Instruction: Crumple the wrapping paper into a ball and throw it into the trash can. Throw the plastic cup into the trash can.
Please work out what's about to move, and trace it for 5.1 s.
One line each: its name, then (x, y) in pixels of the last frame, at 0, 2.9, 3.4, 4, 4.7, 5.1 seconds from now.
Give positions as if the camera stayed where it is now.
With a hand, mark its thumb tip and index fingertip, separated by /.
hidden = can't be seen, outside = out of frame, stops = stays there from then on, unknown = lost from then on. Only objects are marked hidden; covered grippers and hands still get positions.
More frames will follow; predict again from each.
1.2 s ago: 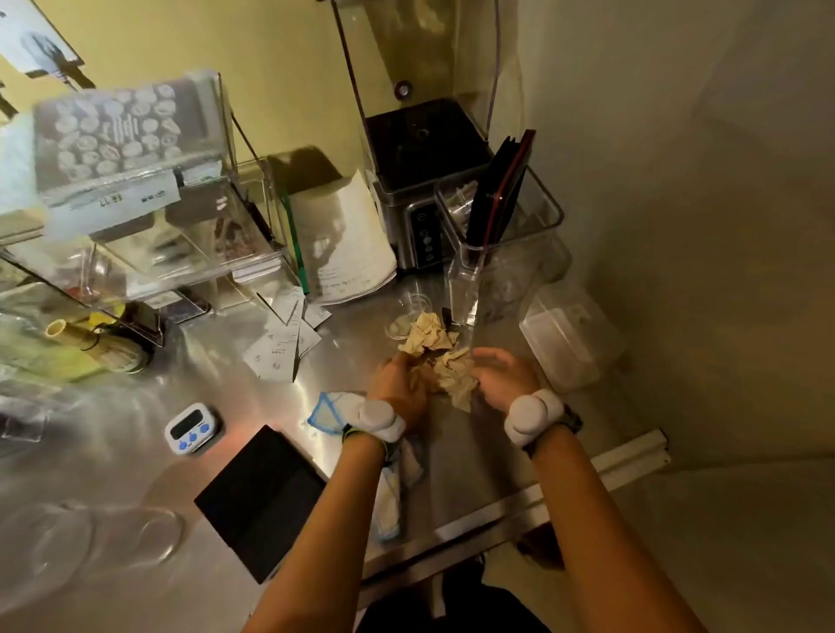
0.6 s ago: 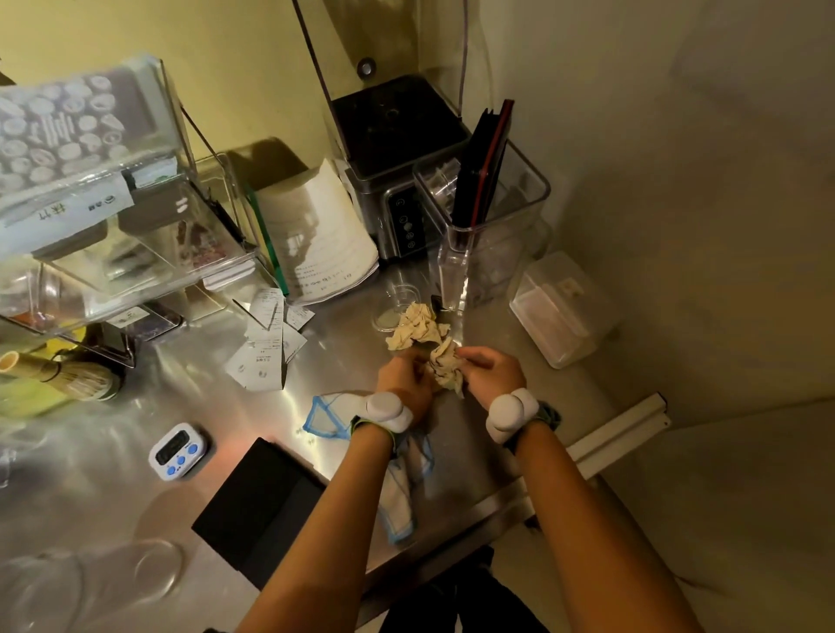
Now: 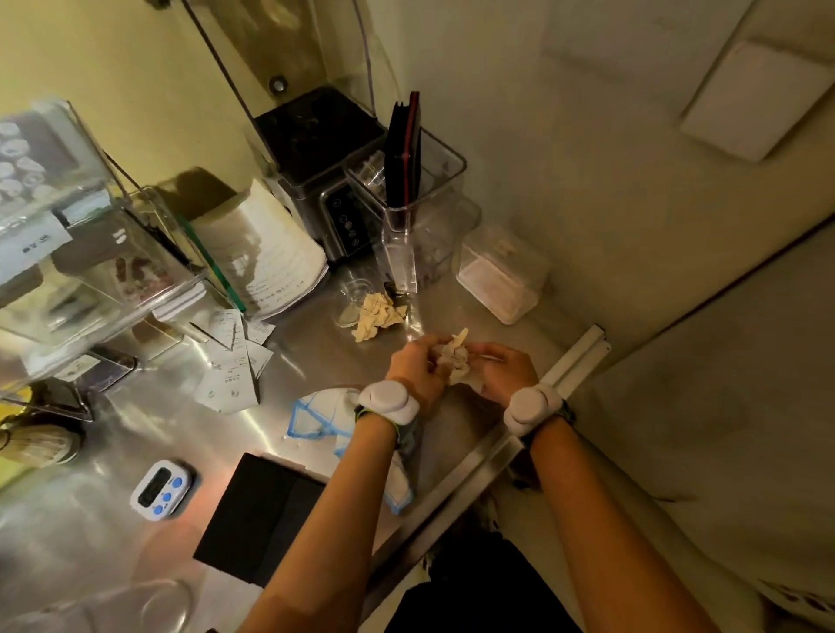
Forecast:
left hand: (446, 363)/(450, 337) (572, 441)/(571, 436) (623, 413)/(622, 411) (520, 349)/(520, 344) (379, 344)/(373, 338) (368, 340)/(360, 327)
right hand: (465, 361)/(465, 347) (615, 456)/(606, 454) (661, 427)/(653, 431) (566, 335)/(565, 340) (404, 321)/(397, 319) (386, 319)/(383, 309)

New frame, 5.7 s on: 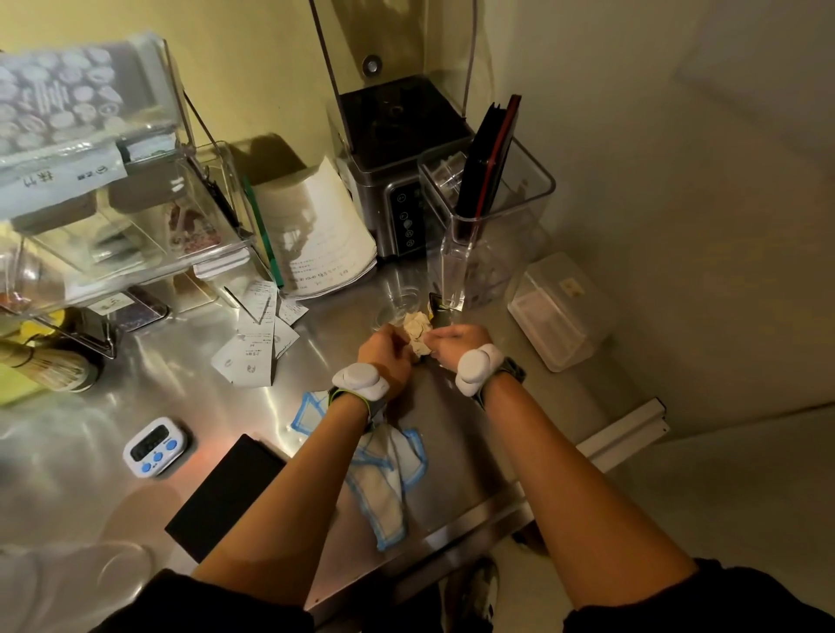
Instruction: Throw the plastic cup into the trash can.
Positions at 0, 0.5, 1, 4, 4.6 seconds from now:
crumpled brown wrapping paper: (417, 332) (447, 372) (524, 404) hidden hidden
left hand: (407, 347)/(403, 341) (439, 376)/(431, 356) (530, 411)/(521, 403) (640, 497)/(633, 492) (651, 435)/(646, 421)
right hand: (423, 338)/(423, 337) (458, 379)/(459, 378) (545, 409)/(545, 410) (681, 526)/(692, 532) (673, 443)/(671, 449)

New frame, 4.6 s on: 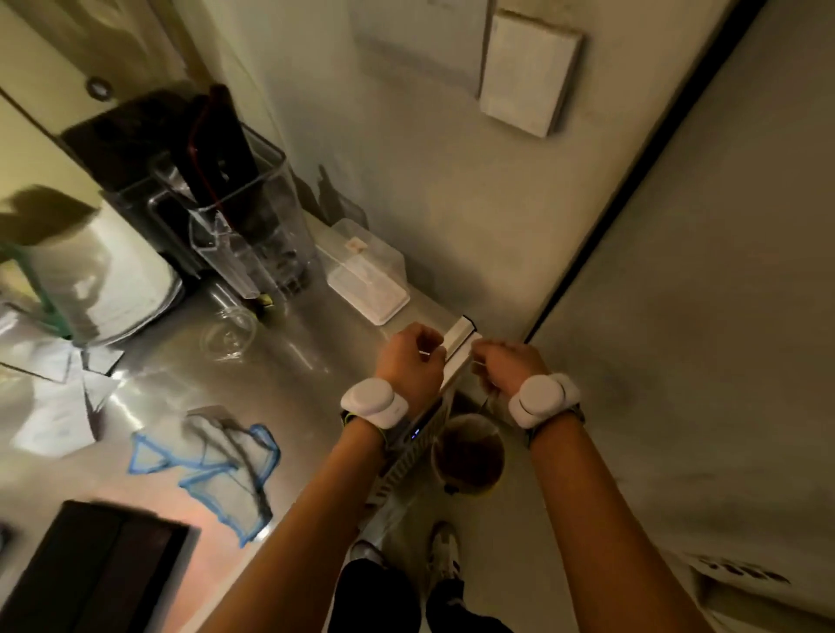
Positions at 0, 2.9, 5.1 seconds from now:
small clear plastic cup: (230, 333) (351, 351) (495, 436)
left hand: (437, 344)/(436, 335) (312, 345)/(316, 334) unknown
right hand: (469, 346)/(464, 351) (386, 344)/(383, 337) (519, 435)/(517, 433)

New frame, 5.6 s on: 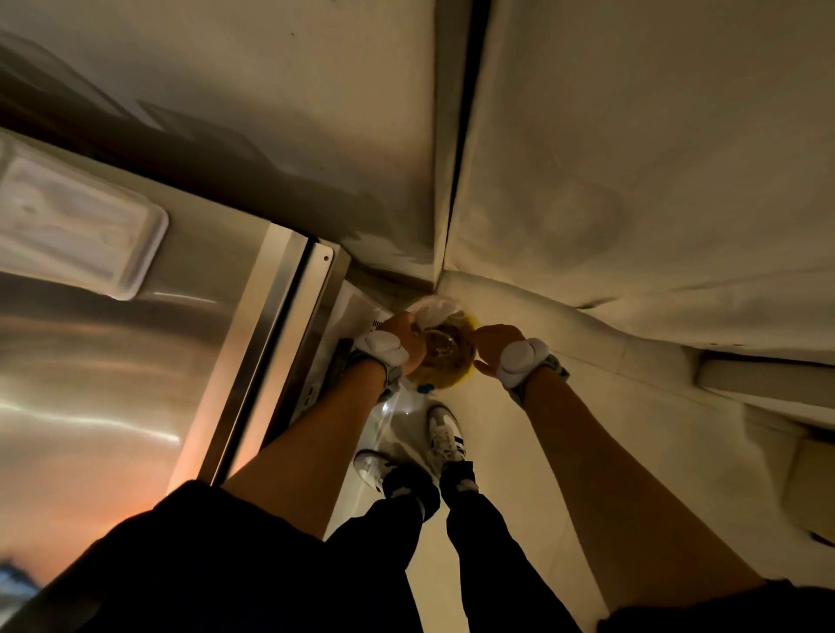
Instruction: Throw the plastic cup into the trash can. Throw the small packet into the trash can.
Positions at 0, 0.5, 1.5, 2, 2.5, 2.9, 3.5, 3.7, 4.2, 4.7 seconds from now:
small black and yellow packet: outside outside outside outside outside outside outside outside (162, 360) (368, 329)

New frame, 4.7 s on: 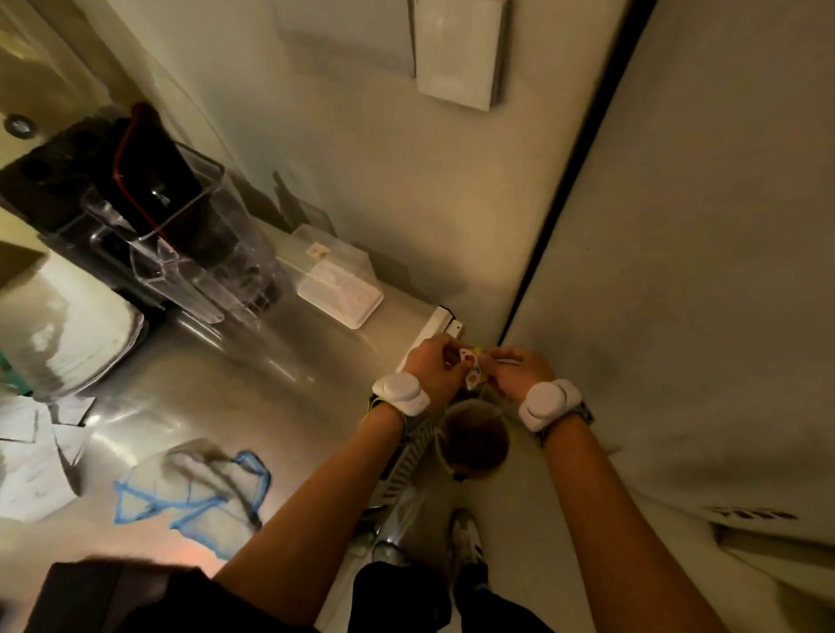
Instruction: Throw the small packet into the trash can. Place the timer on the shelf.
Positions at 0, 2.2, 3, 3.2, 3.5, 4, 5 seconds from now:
left hand: (468, 357)/(459, 349) (490, 382)/(488, 377) (315, 367)/(315, 361) (213, 433)/(216, 427) (55, 581)/(62, 574) outside outside
right hand: (475, 353)/(481, 355) (520, 389)/(519, 389) (354, 335)/(351, 338) (259, 382)/(257, 386) (108, 503)/(100, 514) outside outside

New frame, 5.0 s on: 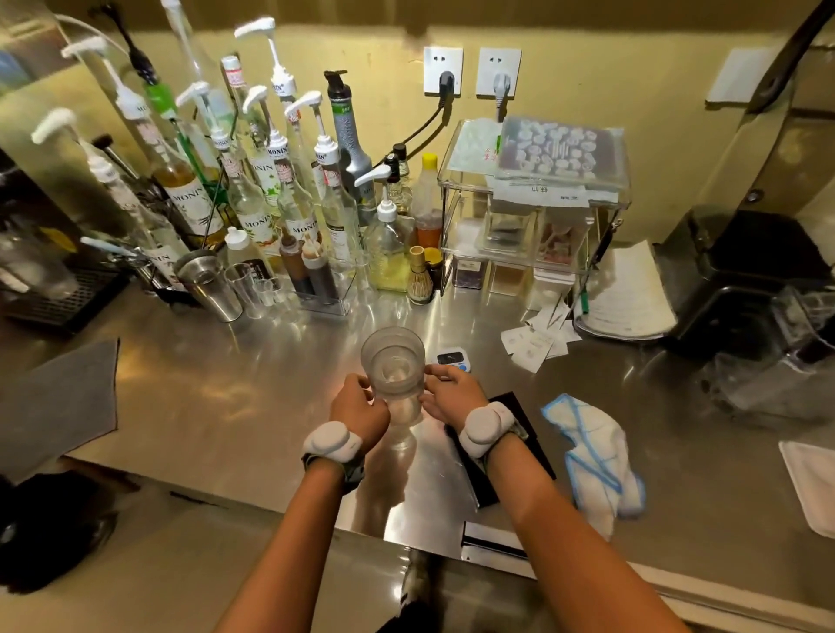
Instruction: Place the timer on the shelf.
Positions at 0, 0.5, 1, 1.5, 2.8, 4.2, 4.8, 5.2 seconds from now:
tall clear shaker cup: (395, 372) (386, 311) (382, 266) (378, 240) (389, 235) stops
white and blue digital timer: (451, 360) (451, 360) (451, 360) (451, 360) (452, 362) (474, 280) (478, 183) (472, 166)
left hand: (385, 392)/(374, 388) (374, 338)/(370, 332) (378, 297)/(373, 289) (379, 282)/(372, 274) (437, 351)/(432, 348) (460, 275)/(452, 269) (463, 173)/(454, 166) (457, 154)/(449, 148)
right hand: (423, 387)/(421, 371) (411, 336)/(414, 320) (412, 297)/(413, 287) (409, 278)/(411, 268) (474, 359)/(469, 357) (493, 282)/(495, 278) (499, 180)/(497, 187) (493, 163)/(494, 166)

